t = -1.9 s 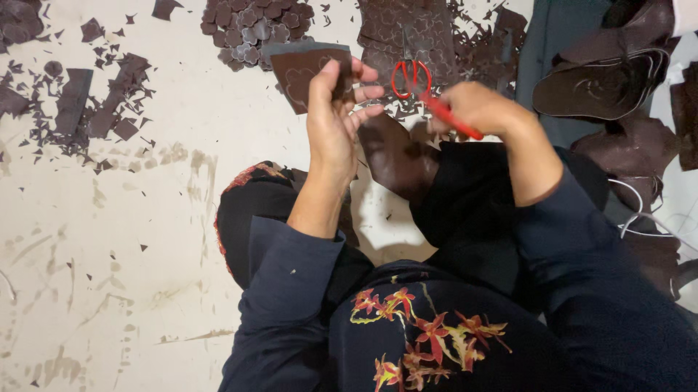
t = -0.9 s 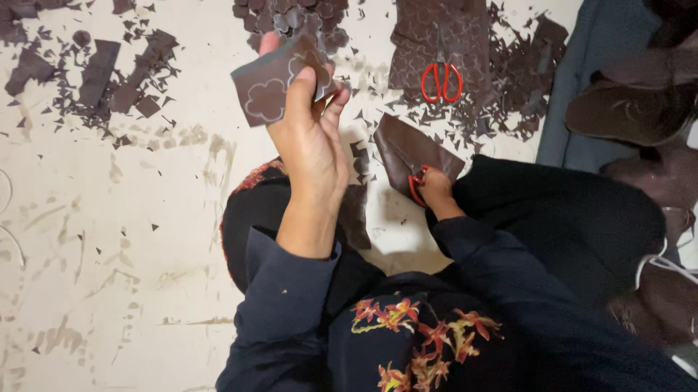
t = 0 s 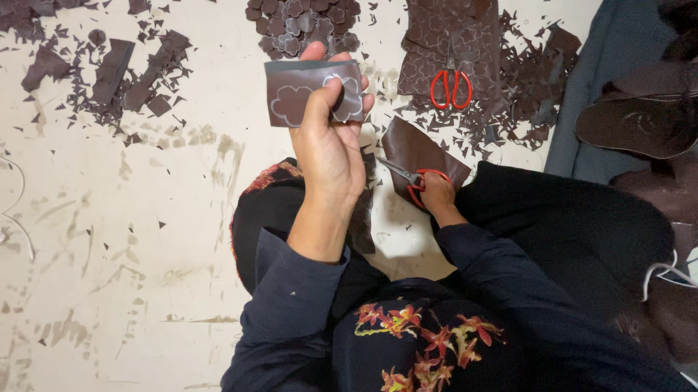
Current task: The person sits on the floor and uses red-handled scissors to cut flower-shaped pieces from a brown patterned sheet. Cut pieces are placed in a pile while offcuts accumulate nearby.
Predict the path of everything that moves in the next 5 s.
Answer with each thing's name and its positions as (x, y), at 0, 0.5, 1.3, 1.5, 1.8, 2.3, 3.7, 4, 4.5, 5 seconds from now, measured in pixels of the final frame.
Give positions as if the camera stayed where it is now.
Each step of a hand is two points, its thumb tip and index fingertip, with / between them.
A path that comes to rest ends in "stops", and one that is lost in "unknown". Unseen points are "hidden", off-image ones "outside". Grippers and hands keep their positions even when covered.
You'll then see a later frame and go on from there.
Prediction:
large red-handled scissors: (414, 179) (402, 93) (477, 133) (471, 150) (473, 148) (478, 143) (480, 139) (478, 136) stops
brown leather piece with flower outlines: (312, 93) (334, 88) (378, 81) (395, 82) (413, 85) (421, 90) (418, 78) (415, 73) (416, 58) (424, 46)
left hand: (330, 86)/(317, 47) (327, 81)/(347, 41) (409, 87)/(395, 42) (428, 86)/(409, 43) (451, 97)/(431, 48) (463, 101)/(437, 45) (457, 105)/(431, 69) (452, 102)/(428, 74) (440, 91)/(416, 51) (424, 84)/(391, 64)
right hand: (415, 174)/(417, 171) (388, 74)/(401, 75) (475, 167)/(443, 146) (466, 182)/(441, 158) (474, 186)/(446, 163) (488, 186)/(455, 170) (496, 185)/(473, 179) (500, 180)/(478, 180) (497, 176)/(482, 180) (494, 175)/(477, 180)

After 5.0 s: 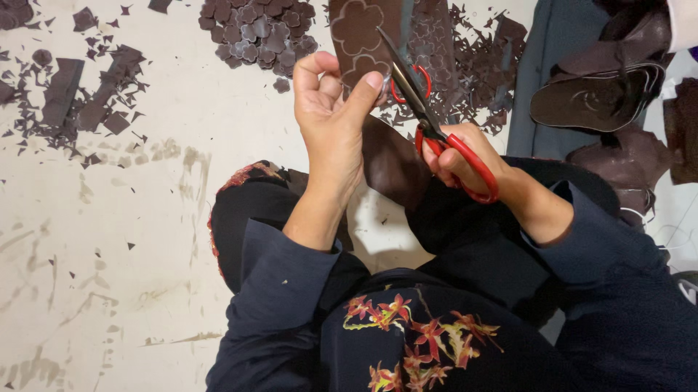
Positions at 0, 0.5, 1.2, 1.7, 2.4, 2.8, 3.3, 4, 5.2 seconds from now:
large red-handled scissors: (430, 124) (430, 132) (434, 122) (432, 124) (436, 126) (430, 124) (426, 125) (439, 116) (451, 119)
brown leather piece with flower outlines: (369, 39) (390, 48) (395, 49) (396, 47) (402, 50) (404, 54) (401, 52) (401, 65) (404, 88)
left hand: (374, 76)/(339, 60) (386, 89)/(357, 47) (393, 91)/(360, 42) (380, 81)/(340, 37) (382, 82)/(337, 32) (388, 90)/(347, 43) (389, 90)/(348, 50) (382, 91)/(343, 41) (387, 95)/(362, 45)
right hand: (450, 159)/(440, 167) (439, 170)/(422, 160) (457, 161)/(442, 159) (447, 165)/(429, 158) (457, 159)/(450, 160) (458, 159)/(434, 162) (445, 160)/(428, 161) (465, 156)/(457, 146) (481, 157)/(467, 152)

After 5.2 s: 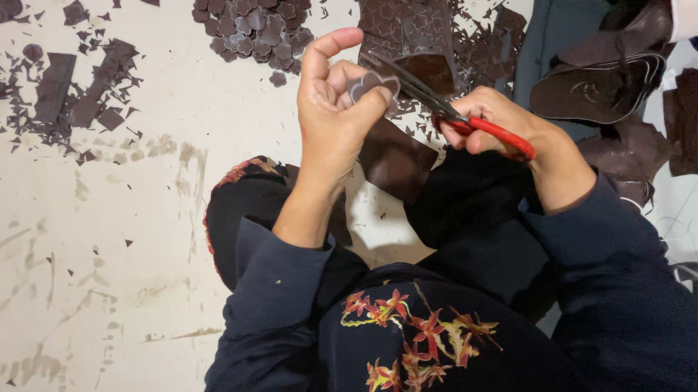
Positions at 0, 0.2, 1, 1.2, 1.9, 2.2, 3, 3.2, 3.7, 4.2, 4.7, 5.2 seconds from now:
large red-handled scissors: (449, 112) (439, 111) (443, 114) (440, 118) (434, 117) (425, 115) (423, 118) (423, 118) (426, 117) (437, 108) (462, 99) (473, 81)
brown leather piece with flower outlines: (401, 81) (398, 70) (392, 81) (391, 81) (391, 82) (392, 78) (394, 77) (394, 76) (402, 80) (379, 80) (416, 139) (415, 121)
left hand: (385, 89)/(358, 37) (386, 79)/(351, 39) (384, 86)/(345, 18) (385, 86)/(346, 19) (384, 85)/(349, 25) (384, 77)/(351, 30) (390, 79)/(363, 30) (389, 78)/(389, 55) (398, 76)/(400, 65) (379, 69)/(377, 57) (426, 131)/(413, 124) (418, 90)/(421, 88)
right hand: (479, 151)/(466, 145) (461, 151)/(446, 143) (470, 152)/(460, 145) (476, 157)/(447, 149) (453, 146)/(449, 150) (450, 141)/(440, 154) (437, 144)/(433, 158) (440, 144)/(435, 160) (451, 142)/(445, 166) (484, 139)/(421, 150) (437, 123)/(443, 115) (440, 110)/(436, 105)

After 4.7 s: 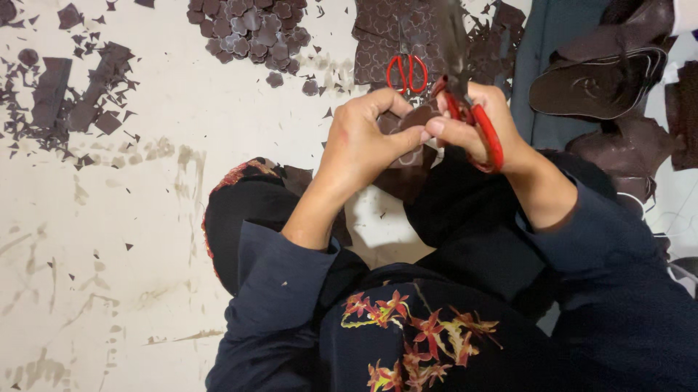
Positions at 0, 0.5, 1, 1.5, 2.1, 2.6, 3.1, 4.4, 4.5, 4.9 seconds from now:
large red-handled scissors: (460, 98) (472, 79) (434, 114) (429, 116) (426, 115) (423, 111) (439, 107) (452, 73) stops
brown leather piece with flower outlines: (414, 139) (413, 121) (383, 110) (385, 110) (390, 108) (390, 109) (376, 113) hidden hidden (357, 117)
left hand: (424, 132)/(411, 124) (415, 90)/(418, 88) (381, 73)/(377, 72) (381, 70)/(374, 72) (383, 74)/(373, 74) (381, 71)/(372, 72) (379, 77)/(372, 75) (373, 142)/(369, 138) (353, 123)/(349, 131) (328, 56)/(320, 19)
right hand: (435, 123)/(442, 114) (438, 110)/(434, 104) (436, 143)/(412, 132) (439, 140)/(410, 131) (437, 139)/(410, 135) (441, 138)/(417, 142) (452, 132)/(451, 141) (426, 89)/(426, 93) (427, 86)/(427, 90) (433, 88)/(430, 95)

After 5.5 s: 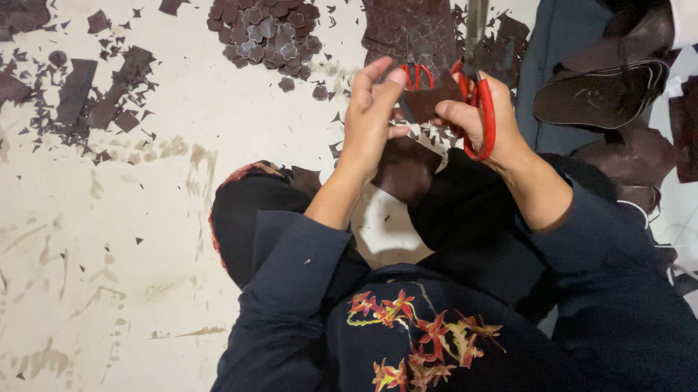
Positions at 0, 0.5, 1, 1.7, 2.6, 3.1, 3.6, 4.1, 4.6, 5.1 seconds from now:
large red-handled scissors: (471, 78) (482, 74) (476, 83) (457, 93) (422, 110) (424, 112) (436, 103) (439, 112) stops
brown leather piece with flower outlines: (428, 105) (421, 107) (435, 67) (389, 55) (378, 57) (377, 59) (372, 57) (383, 64) (389, 62) (391, 65)
left hand: (396, 79)/(389, 65) (411, 94)/(410, 67) (387, 84)/(411, 95) (398, 74)/(391, 65) (388, 71)/(376, 63) (387, 72)/(375, 62) (381, 70)/(372, 58) (395, 80)/(375, 49) stops
right hand: (441, 108)/(446, 90) (446, 94)/(444, 74) (443, 96)/(441, 93) (430, 111)/(420, 109) (423, 132)/(411, 141) (439, 127)/(429, 153) (446, 124)/(419, 132) (438, 138)/(420, 134) (453, 135)/(421, 141) (465, 131)/(433, 148)

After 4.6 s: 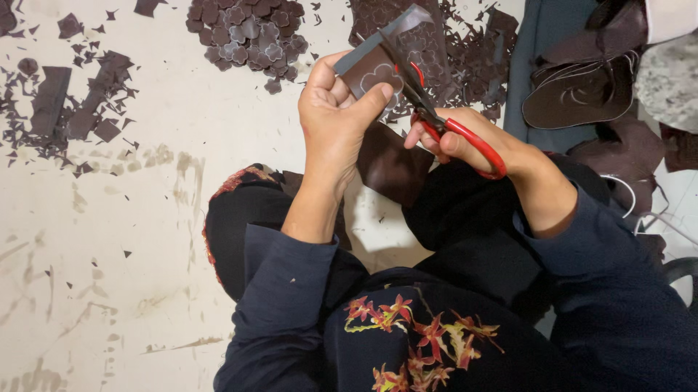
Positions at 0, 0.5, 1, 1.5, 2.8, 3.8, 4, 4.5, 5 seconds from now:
large red-handled scissors: (430, 115) (429, 116) (428, 114) (426, 119) (423, 121) (415, 117) (419, 117) (422, 120) (427, 119)
brown leather piece with flower outlines: (380, 68) (381, 70) (381, 73) (388, 80) (393, 89) (377, 81) (381, 79) stops
left hand: (386, 87)/(364, 56) (386, 89)/(363, 55) (386, 86)/(364, 56) (395, 89)/(366, 52) (399, 102)/(372, 59) (378, 88)/(367, 73) (378, 81)/(369, 68) (383, 82)/(361, 55) (384, 87)/(353, 55)
right hand: (448, 143)/(414, 146) (461, 138)/(427, 153) (460, 142)/(427, 155) (464, 144)/(424, 156) (468, 146)/(403, 155) (427, 147)/(403, 143) (436, 143)/(405, 144) (458, 145)/(410, 151) (469, 153)/(438, 154)

